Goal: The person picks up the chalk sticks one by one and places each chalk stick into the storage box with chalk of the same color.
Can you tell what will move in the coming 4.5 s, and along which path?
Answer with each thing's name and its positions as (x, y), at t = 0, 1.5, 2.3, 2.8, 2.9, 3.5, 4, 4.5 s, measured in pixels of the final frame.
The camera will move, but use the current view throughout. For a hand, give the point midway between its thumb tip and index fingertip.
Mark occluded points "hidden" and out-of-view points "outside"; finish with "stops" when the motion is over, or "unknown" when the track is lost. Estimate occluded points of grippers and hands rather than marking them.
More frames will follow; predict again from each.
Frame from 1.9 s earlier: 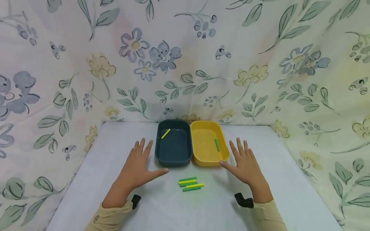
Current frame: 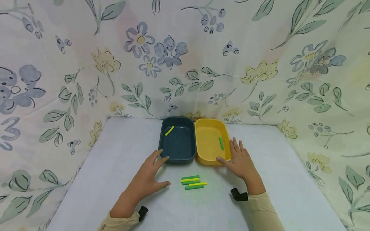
left hand: (169, 172) (184, 183) (191, 184) (196, 188) (197, 188) (198, 189) (194, 188) (197, 190)

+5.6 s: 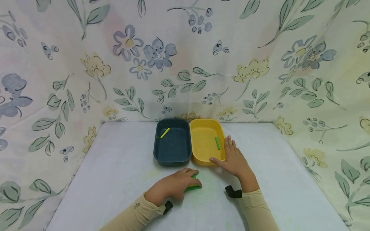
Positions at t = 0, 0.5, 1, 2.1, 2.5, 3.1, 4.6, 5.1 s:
green chalk stick: (191, 188) (191, 188) (191, 186) (199, 172) (199, 165) (200, 155) (214, 150) (214, 150)
left hand: (191, 193) (191, 192) (190, 191) (201, 172) (201, 165) (202, 155) (202, 161) (200, 165)

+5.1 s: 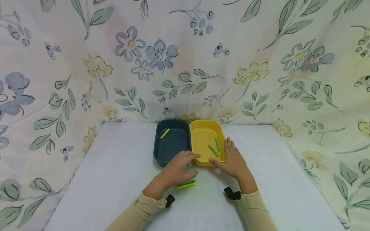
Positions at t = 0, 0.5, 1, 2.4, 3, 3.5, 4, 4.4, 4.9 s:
left hand: (199, 166) (194, 168) (191, 175) (185, 184) (187, 181) (186, 183) (185, 182) (185, 182) (189, 178)

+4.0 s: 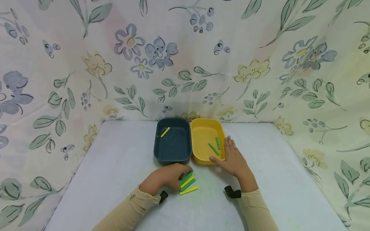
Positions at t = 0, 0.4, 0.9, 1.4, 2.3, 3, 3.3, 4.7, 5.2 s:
green chalk stick: (186, 178) (186, 178) (189, 176) (193, 171) (194, 160) (195, 152) (195, 151) (198, 151) (211, 149)
left hand: (186, 181) (185, 181) (189, 177) (195, 171) (194, 160) (195, 153) stops

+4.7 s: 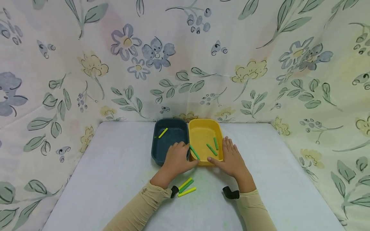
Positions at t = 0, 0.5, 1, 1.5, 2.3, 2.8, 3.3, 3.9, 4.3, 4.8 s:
green chalk stick: (195, 153) (209, 151) stops
left hand: (195, 155) (195, 155) (194, 155) (195, 169) (183, 184) (186, 186) (187, 189) stops

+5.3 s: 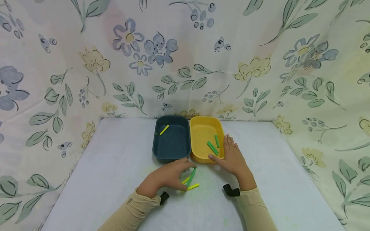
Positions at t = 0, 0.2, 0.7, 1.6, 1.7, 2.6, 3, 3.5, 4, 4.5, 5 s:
green chalk stick: (191, 178) (193, 176) (198, 169) (198, 154) (198, 153) (200, 151) (201, 150) (201, 151) (207, 149) stops
left hand: (192, 179) (194, 177) (199, 170) (199, 154) (198, 153) (200, 151) (201, 151) (201, 150) (201, 150) (199, 152) (192, 152)

